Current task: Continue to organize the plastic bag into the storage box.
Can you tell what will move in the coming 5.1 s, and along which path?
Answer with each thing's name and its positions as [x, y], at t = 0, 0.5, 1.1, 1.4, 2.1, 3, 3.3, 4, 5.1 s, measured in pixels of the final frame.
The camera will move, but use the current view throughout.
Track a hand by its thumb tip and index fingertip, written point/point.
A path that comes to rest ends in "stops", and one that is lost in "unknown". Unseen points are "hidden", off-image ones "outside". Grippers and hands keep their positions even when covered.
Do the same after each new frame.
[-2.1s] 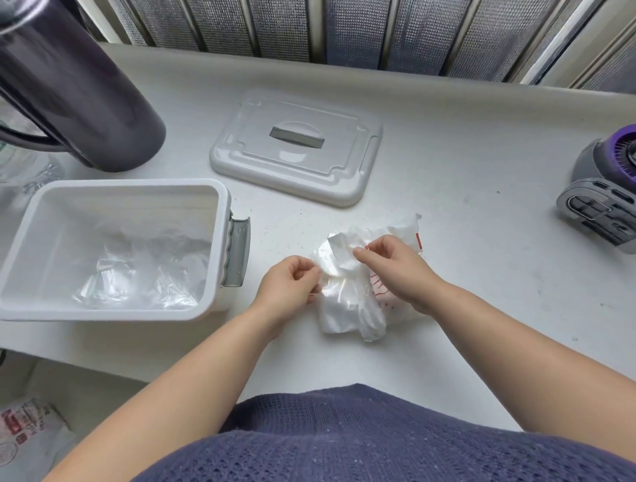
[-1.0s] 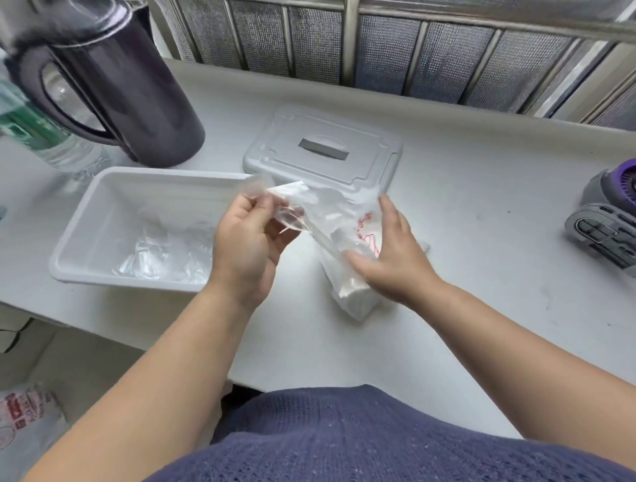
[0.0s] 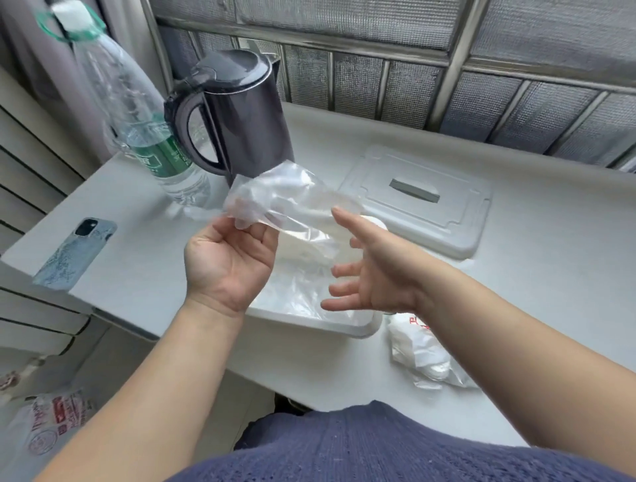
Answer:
white plastic packet with red print: [427, 353] [427, 353] [427, 353] [427, 353] [427, 353] [442, 315] [468, 338] [457, 339] [467, 322]
thin clear plastic bag: [290, 207] [284, 241] [294, 257] [294, 288] [294, 289] [286, 290] stops
left hand: [250, 220]/[247, 192] [251, 236]/[236, 179] [234, 222]/[238, 190] [280, 287]/[291, 263] [268, 294]/[275, 275] [434, 296]/[431, 274] [418, 334]/[409, 313] [420, 349]/[416, 346] [443, 330]/[437, 330]
right hand: [326, 213]/[331, 235] [307, 250]/[306, 204] [325, 269]/[319, 235] [338, 263]/[329, 239] [333, 266]/[328, 250] [434, 326]/[430, 328] [459, 305]/[461, 318] [466, 300]/[470, 310] [458, 317]/[458, 309]

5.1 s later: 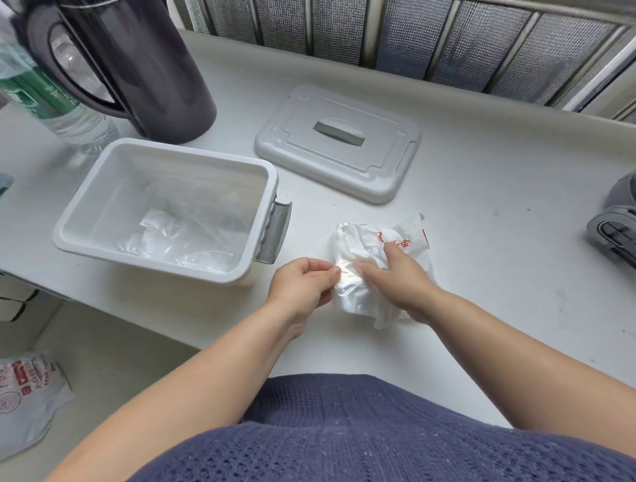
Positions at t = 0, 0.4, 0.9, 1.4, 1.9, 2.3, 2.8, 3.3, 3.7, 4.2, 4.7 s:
white plastic packet with red print: [378, 266] [375, 261] [364, 261] [378, 256] [349, 301] stops
thin clear plastic bag: hidden hidden hidden [345, 263] [296, 209] [234, 216] [169, 215] [125, 166] [172, 222] [181, 235] [167, 231]
left hand: [341, 273]/[334, 273] [333, 256]/[333, 257] [313, 271]/[319, 273] [325, 254]/[329, 262] [251, 169]/[279, 161] [214, 185]/[238, 175] [200, 224]/[197, 163] [125, 169]/[124, 165] [148, 174]/[166, 164] [173, 259]/[201, 225] [184, 206]/[186, 211]
right hand: [358, 260]/[364, 253] [346, 257]/[359, 245] [347, 262]/[362, 246] [351, 250]/[368, 238] [320, 239]/[348, 183] [278, 244]/[275, 215] [207, 200]/[199, 190] [191, 175]/[215, 146] [219, 204]/[238, 180] [215, 247]/[225, 236] [215, 184]/[216, 180]

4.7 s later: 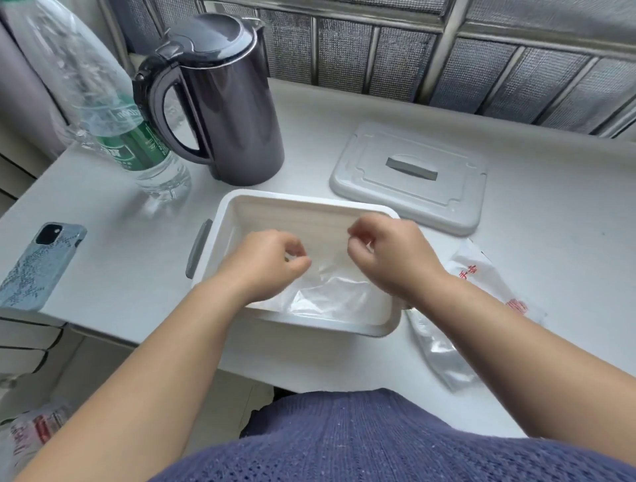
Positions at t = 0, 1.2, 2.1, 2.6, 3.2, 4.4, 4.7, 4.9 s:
white plastic packet with red print: [475, 293] [496, 301] [497, 299] [505, 295] stops
thin clear plastic bag: hidden [445, 302] [454, 268] [421, 243] [359, 229] [310, 281] stops
left hand: [309, 256]/[306, 260] [455, 306]/[455, 309] [453, 245]/[469, 254] [435, 232]/[443, 231] [377, 232]/[368, 211] [279, 279]/[289, 275] [285, 279]/[285, 278] [287, 281]/[303, 252]
right hand: [350, 234]/[342, 229] [475, 276]/[468, 288] [506, 268]/[490, 258] [487, 253]/[486, 237] [373, 214]/[379, 197] [333, 260]/[338, 257] [326, 257]/[327, 247] [311, 287]/[321, 265]

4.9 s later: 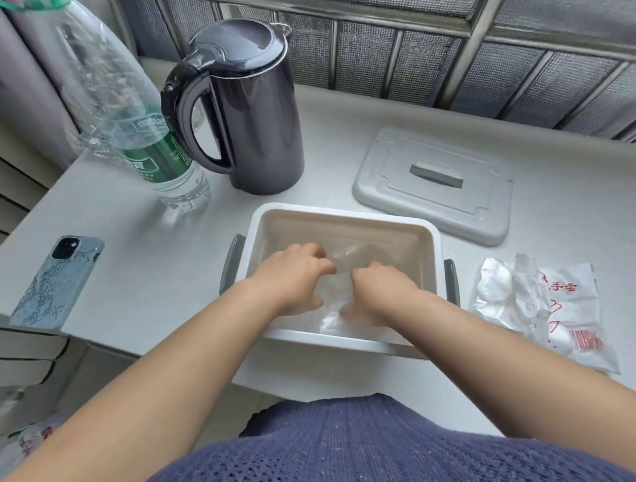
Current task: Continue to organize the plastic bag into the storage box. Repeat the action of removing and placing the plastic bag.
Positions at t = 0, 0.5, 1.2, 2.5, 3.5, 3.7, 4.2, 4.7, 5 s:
white plastic packet with red print: [542, 308] [542, 308] [542, 308] [543, 297] [519, 294] [519, 291] [536, 290] [514, 292] [524, 290]
thin clear plastic bag: [338, 288] [335, 297] [290, 290] stops
thin clear plastic bag: hidden hidden hidden hidden [501, 298] [507, 298] [516, 309] [499, 303] [504, 300]
left hand: [321, 298]/[334, 266] [315, 310]/[307, 291] [447, 257]/[435, 250] [510, 298]/[519, 301] [488, 295]/[489, 293] [489, 295]/[506, 298] [509, 303]/[516, 302] [467, 289]/[479, 292] [469, 279]/[483, 283]
right hand: [345, 303]/[352, 278] [365, 294]/[357, 276] [490, 243]/[475, 232] [546, 313]/[519, 297] [532, 314]/[519, 296] [523, 311]/[515, 282] [523, 308]/[514, 297] [541, 295]/[529, 282] [510, 315]/[496, 295]

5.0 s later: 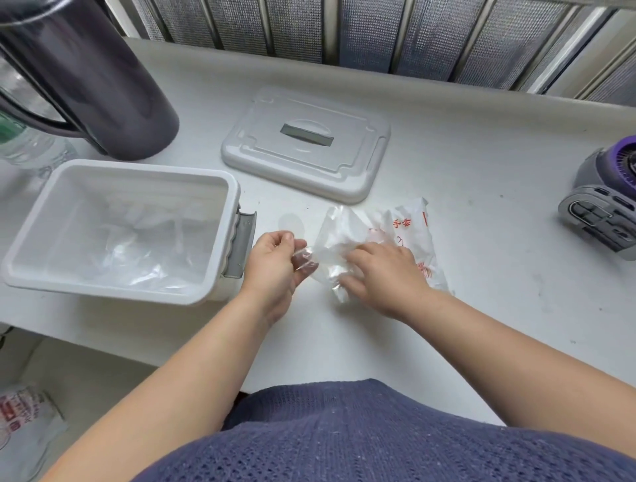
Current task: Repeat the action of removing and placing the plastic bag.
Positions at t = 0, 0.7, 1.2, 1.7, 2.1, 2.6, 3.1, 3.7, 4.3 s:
white plastic packet with red print: [388, 248] [402, 239] [393, 237] stops
thin clear plastic bag: [323, 253] [274, 230] [121, 217] [36, 194] [86, 221] [41, 205] outside [53, 170] [39, 180]
left hand: [290, 234]/[297, 236] [225, 173]/[229, 181] [85, 204]/[93, 189] [89, 209]/[118, 180] [9, 165]/[10, 160] [100, 199]/[100, 193] [40, 151]/[54, 149] [89, 179]/[89, 162] [98, 185]/[92, 176]
right hand: [339, 269]/[339, 252] [344, 240]/[341, 237] [176, 215]/[177, 199] [69, 189]/[74, 176] [130, 214]/[135, 196] [96, 166]/[86, 175] [114, 171]/[74, 163] [110, 183]/[109, 169] [114, 168]/[93, 173]

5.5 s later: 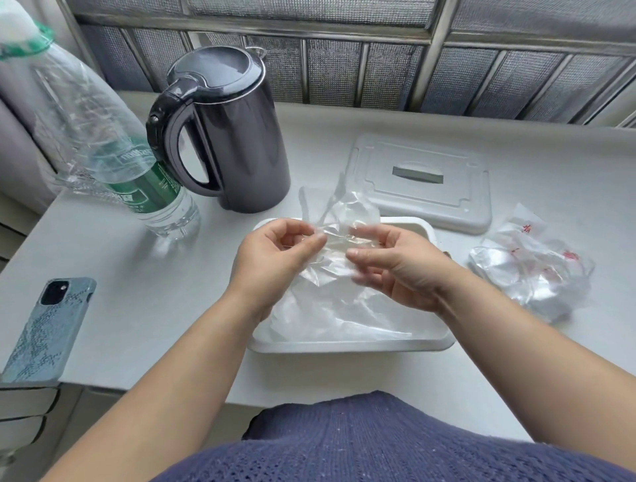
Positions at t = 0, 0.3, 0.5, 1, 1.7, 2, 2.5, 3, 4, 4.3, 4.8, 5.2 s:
white plastic packet with red print: [533, 266] [533, 266] [533, 266] [533, 266] [533, 266] [533, 266] [533, 266] [544, 276] [529, 300] [545, 297] stops
thin clear plastic bag: [336, 238] [334, 234] [331, 250] [322, 274] [339, 307] [342, 307] [288, 303] [288, 303] [288, 303] [288, 303] hidden hidden
thin clear plastic bag: hidden hidden hidden hidden hidden hidden hidden hidden [557, 265] [493, 211] [415, 243] [330, 293]
left hand: [329, 233]/[320, 232] [305, 219]/[303, 223] [314, 227]/[305, 218] [267, 217]/[240, 170] [336, 331]/[337, 309] [321, 329]/[327, 316] [433, 251]/[428, 244] [506, 304]/[480, 292] [534, 240]/[538, 256] [447, 221]/[471, 205] [412, 243]/[391, 223] [266, 276]/[251, 252]
right hand: [341, 258]/[341, 231] [353, 251]/[354, 230] [370, 256]/[364, 226] [396, 262]/[382, 225] [356, 296]/[355, 284] [374, 296]/[368, 273] [472, 234]/[463, 225] [523, 275]/[539, 292] [538, 243]/[510, 256] [534, 227]/[521, 214] [395, 257]/[383, 247] [379, 268]/[363, 239]

